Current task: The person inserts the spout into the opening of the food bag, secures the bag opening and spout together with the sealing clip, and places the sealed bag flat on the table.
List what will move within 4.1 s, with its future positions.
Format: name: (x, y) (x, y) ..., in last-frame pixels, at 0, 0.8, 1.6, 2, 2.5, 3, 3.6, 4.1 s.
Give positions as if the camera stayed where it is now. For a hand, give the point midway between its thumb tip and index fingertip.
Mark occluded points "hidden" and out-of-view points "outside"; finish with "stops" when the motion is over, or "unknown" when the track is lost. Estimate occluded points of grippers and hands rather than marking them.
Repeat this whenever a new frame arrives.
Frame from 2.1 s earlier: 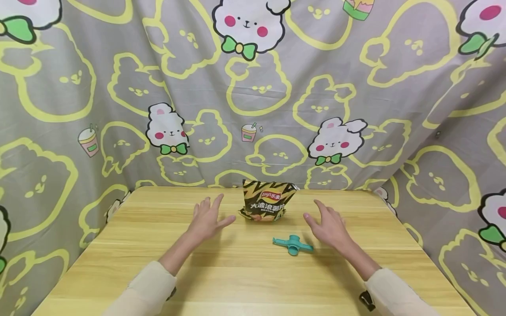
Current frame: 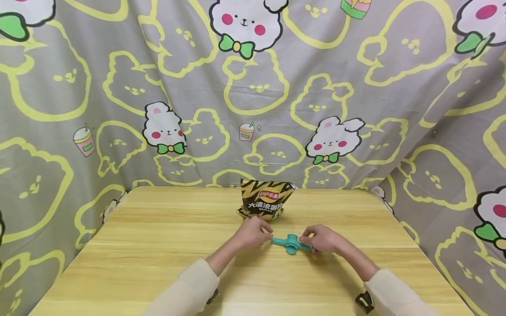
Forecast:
teal pour spout with cap: (292, 242) (291, 241) (283, 232) (276, 229) stops
teal sealing clip: (290, 244) (289, 243) (281, 234) (275, 231) (270, 232) (272, 233) stops
left hand: (273, 237) (274, 239) (268, 230) (264, 229) (258, 231) (260, 228) stops
right hand: (302, 244) (304, 248) (296, 238) (289, 235) (282, 237) (274, 227) stops

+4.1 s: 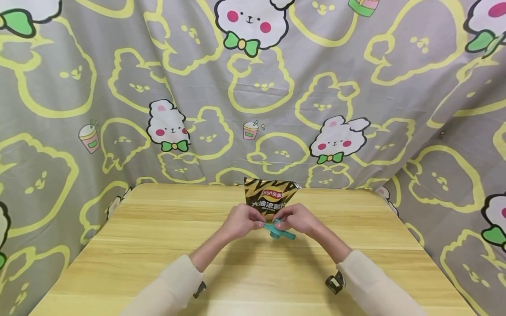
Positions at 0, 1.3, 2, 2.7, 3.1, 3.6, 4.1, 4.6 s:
left hand: (265, 226) (261, 227) (263, 229) (263, 231) (263, 231) (261, 235) (259, 237) (257, 239)

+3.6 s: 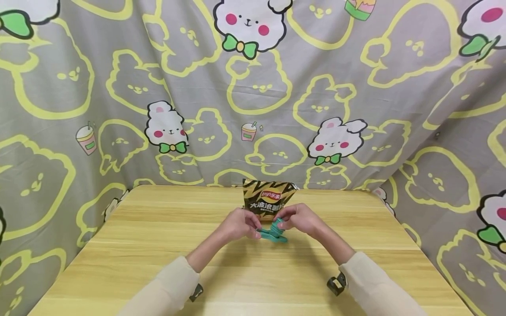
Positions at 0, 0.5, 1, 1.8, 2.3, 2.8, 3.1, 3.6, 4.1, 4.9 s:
teal pour spout with cap: (277, 228) (279, 229) (279, 230) (281, 230) (281, 230) (282, 230) (283, 230) (283, 230) (286, 227) (301, 196)
left hand: (260, 236) (257, 238) (256, 240) (256, 233) (265, 211) (276, 181) (278, 179) (280, 182) (277, 183) (277, 185)
right hand: (278, 225) (279, 225) (279, 227) (280, 227) (281, 227) (282, 226) (282, 226) (283, 225) (285, 223) (302, 193)

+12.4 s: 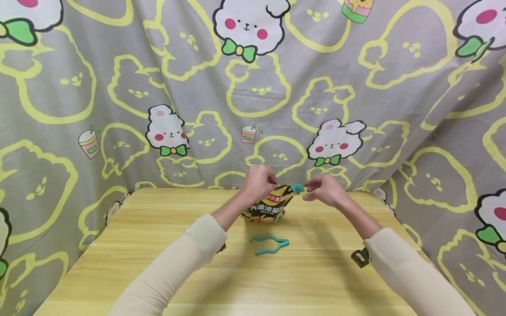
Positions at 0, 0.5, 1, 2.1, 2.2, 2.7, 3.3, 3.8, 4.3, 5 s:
teal sealing clip: (271, 244) (271, 244) (271, 244) (271, 245) (270, 245) (270, 244) (270, 243) (275, 235) (284, 223) (300, 212)
right hand: (305, 192) (309, 212) (299, 228) (279, 249) (279, 250) (279, 251) (282, 249) (287, 241) (296, 230) (312, 220)

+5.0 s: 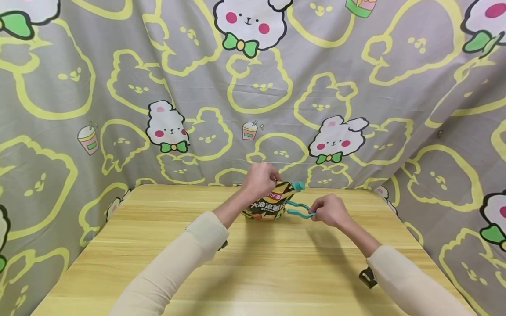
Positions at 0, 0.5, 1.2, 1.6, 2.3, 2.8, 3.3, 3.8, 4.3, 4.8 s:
teal sealing clip: (301, 210) (311, 204) (314, 200) (310, 198) (300, 193) (296, 190) (292, 188) stops
right hand: (313, 218) (323, 213) (326, 208) (322, 207) (311, 204) (307, 201) (303, 198) (301, 194) stops

